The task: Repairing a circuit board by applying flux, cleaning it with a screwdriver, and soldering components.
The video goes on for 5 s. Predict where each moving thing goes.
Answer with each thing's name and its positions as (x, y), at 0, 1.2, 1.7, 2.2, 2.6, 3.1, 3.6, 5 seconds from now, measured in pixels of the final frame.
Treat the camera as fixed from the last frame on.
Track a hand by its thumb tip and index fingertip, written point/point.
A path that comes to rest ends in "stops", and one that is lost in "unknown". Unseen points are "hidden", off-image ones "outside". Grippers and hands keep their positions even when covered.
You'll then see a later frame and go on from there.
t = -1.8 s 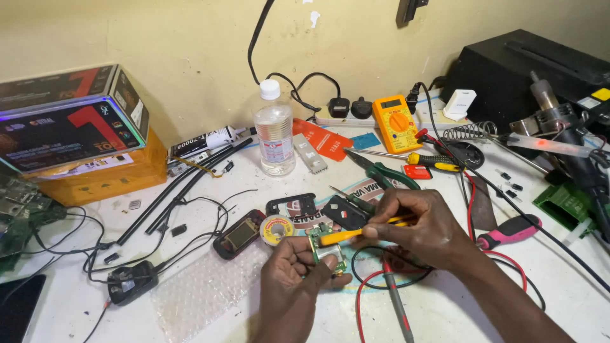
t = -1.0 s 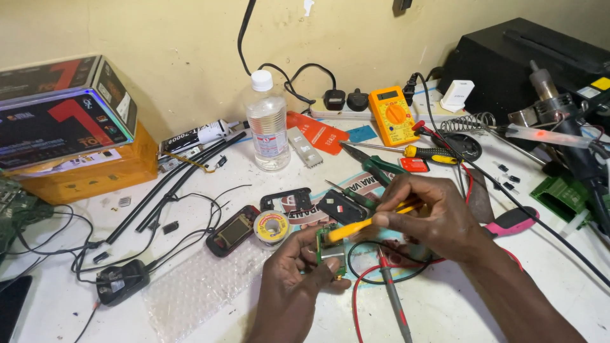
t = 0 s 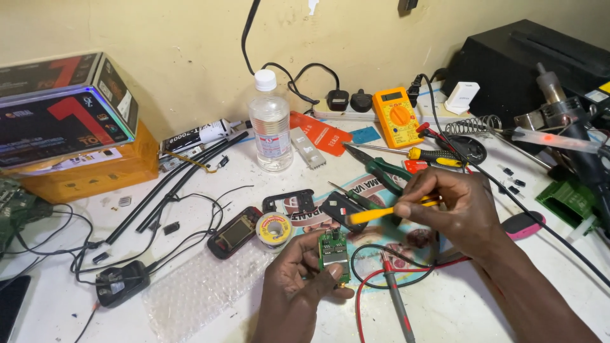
small green circuit board: (335, 255) (338, 251) (333, 257) (335, 251) (333, 251) (330, 248) (331, 243) (325, 248)
yellow-handled brush: (393, 211) (396, 210) (375, 229) (410, 204) (390, 220) (393, 205) (386, 207) (345, 225)
left hand: (338, 265)/(330, 230) (334, 250)/(340, 229) (333, 254)/(340, 241) (329, 249)/(335, 234) (330, 249)/(335, 233) (325, 247)/(330, 230) (331, 246)/(329, 228) (333, 251)/(316, 227)
right hand: (397, 212)/(407, 207) (402, 202)/(415, 199) (376, 222)/(388, 220) (414, 199)/(423, 196) (391, 215)/(404, 214) (398, 198)/(410, 201) (385, 204)/(398, 199) (345, 225)/(364, 220)

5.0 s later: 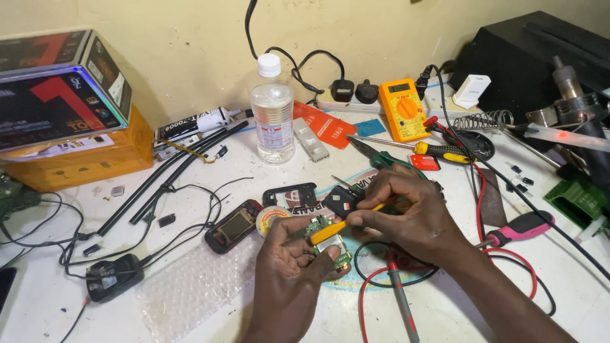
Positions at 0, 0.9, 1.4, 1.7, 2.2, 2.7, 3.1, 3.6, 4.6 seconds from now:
small green circuit board: (329, 243) (328, 243) (327, 245) (326, 242) (328, 250) (327, 251) (325, 254) (332, 250) (322, 237)
yellow-handled brush: (351, 220) (361, 216) (341, 233) (402, 187) (396, 198) (394, 213) (373, 230) (403, 199) (398, 190)
left hand: (337, 247)/(320, 221) (337, 247)/(320, 221) (338, 250)/(319, 222) (335, 250)/(319, 222) (339, 254)/(331, 217) (336, 247)/(339, 220) (332, 249)/(339, 224) (344, 253)/(342, 222) (325, 235)/(313, 211)
right hand: (350, 220)/(371, 216) (361, 216)/(375, 207) (341, 230)/(358, 226) (405, 185)/(419, 182) (400, 204)/(412, 188) (395, 216)/(410, 205) (374, 233)/(386, 219) (404, 201)/(416, 190) (402, 191)/(413, 186)

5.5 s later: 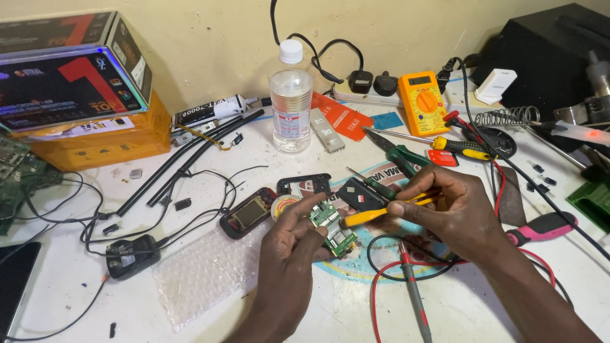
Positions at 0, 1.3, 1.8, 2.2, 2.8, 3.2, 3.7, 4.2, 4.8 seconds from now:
small green circuit board: (333, 229) (343, 226) stops
yellow-handled brush: (391, 209) (434, 169) (451, 163) (462, 164) (471, 162) (469, 161) (473, 158) stops
clear plastic bottle with white cap: (291, 100) (291, 100) (293, 98) (323, 109) (329, 129) (328, 127) (327, 125) (320, 119) (324, 120)
left hand: (321, 226)/(328, 192) (339, 231)/(342, 205) (322, 104)/(276, 80) (338, 134)/(329, 74) (324, 154)/(369, 119) (321, 151)/(368, 121) (325, 147)/(373, 122) (314, 142)/(375, 112) (319, 140)/(379, 116)
right hand: (393, 209)/(403, 202) (437, 180)/(433, 166) (458, 164)/(449, 153) (482, 159)/(463, 152) (493, 154)/(470, 149) (492, 155)/(471, 148) (494, 152)/(472, 145) (494, 153)/(480, 148) (494, 152)/(481, 149)

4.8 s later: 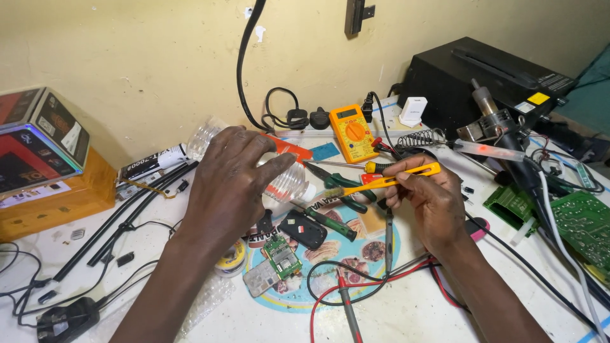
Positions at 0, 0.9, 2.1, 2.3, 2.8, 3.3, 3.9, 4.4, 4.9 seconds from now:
small green circuit board: (281, 257) (281, 257) (289, 258) (288, 251) (288, 234) (301, 236) (301, 244) (300, 245) (306, 249)
yellow-handled brush: (386, 181) (386, 181) (359, 183) (361, 178) (357, 190) (347, 211) (330, 221) (367, 193) (364, 201)
clear plastic bottle with white cap: (250, 164) (250, 164) (224, 151) stops
left hand: (247, 182)/(293, 156) (248, 185)/(291, 154) (289, 257)/(277, 246) (298, 263)/(269, 254) (290, 243)/(276, 243) (307, 240)/(296, 235) (306, 245)/(298, 244) (304, 247)/(297, 240) (309, 251)/(310, 245)
right hand: (401, 175)/(392, 173) (400, 176)/(389, 174) (377, 199)/(371, 181) (381, 193)/(374, 183) (363, 190)/(357, 192) (351, 211)/(356, 206) (332, 220)/(341, 219) (368, 193)/(375, 189) (367, 199)/(375, 195)

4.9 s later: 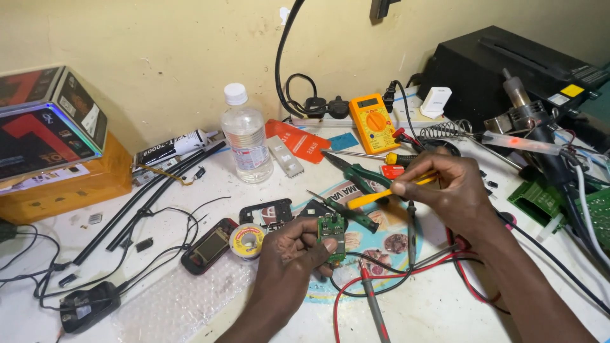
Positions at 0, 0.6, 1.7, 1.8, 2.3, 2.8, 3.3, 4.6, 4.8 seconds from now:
small green circuit board: (332, 238) (331, 245) (321, 236) (322, 236) (337, 247) (333, 247) (333, 243) (319, 223) (319, 220)
yellow-handled brush: (391, 191) (362, 212) (398, 190) (396, 194) (379, 206) (396, 206) (383, 205) (368, 200) (364, 208)
left hand: (335, 241)/(335, 235) (337, 246)/(341, 231) (323, 237)/(320, 228) (325, 237)/(324, 229) (342, 251)/(344, 236) (336, 248)/(332, 239) (342, 248)/(339, 236) (327, 235)/(313, 228) (310, 216)/(314, 228)
right hand: (394, 189)/(402, 186) (365, 209)/(372, 207) (402, 187)/(410, 185) (400, 190)/(408, 188) (374, 207)/(386, 207) (396, 202)/(406, 195) (382, 200)/(391, 198) (370, 195)/(380, 194) (367, 202)/(377, 202)

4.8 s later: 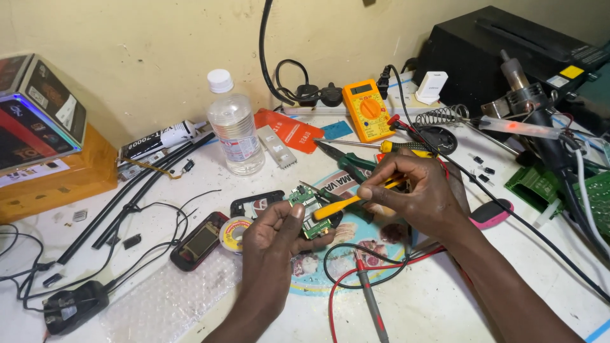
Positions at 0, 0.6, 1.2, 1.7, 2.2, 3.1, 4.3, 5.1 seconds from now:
small green circuit board: (310, 212) (311, 215) (315, 217) (317, 215) (318, 217) (316, 219) (322, 203) (322, 206)
yellow-handled brush: (357, 197) (346, 213) (352, 207) (381, 182) (367, 200) (411, 229) (365, 258) (384, 194)
left hand: (301, 207)/(307, 219) (300, 212)/(303, 215) (303, 213)/(309, 227) (304, 212)/(309, 223) (308, 214)/(312, 225) (297, 225)/(296, 209) (300, 213)/(306, 177) (316, 222)/(314, 192)
right hand: (361, 191)/(371, 191) (347, 208)/(358, 207) (354, 202)/(365, 204) (385, 176)/(392, 176) (371, 193)/(377, 193) (336, 237)/(344, 216) (341, 215)/(347, 211) (361, 203)/(367, 188)

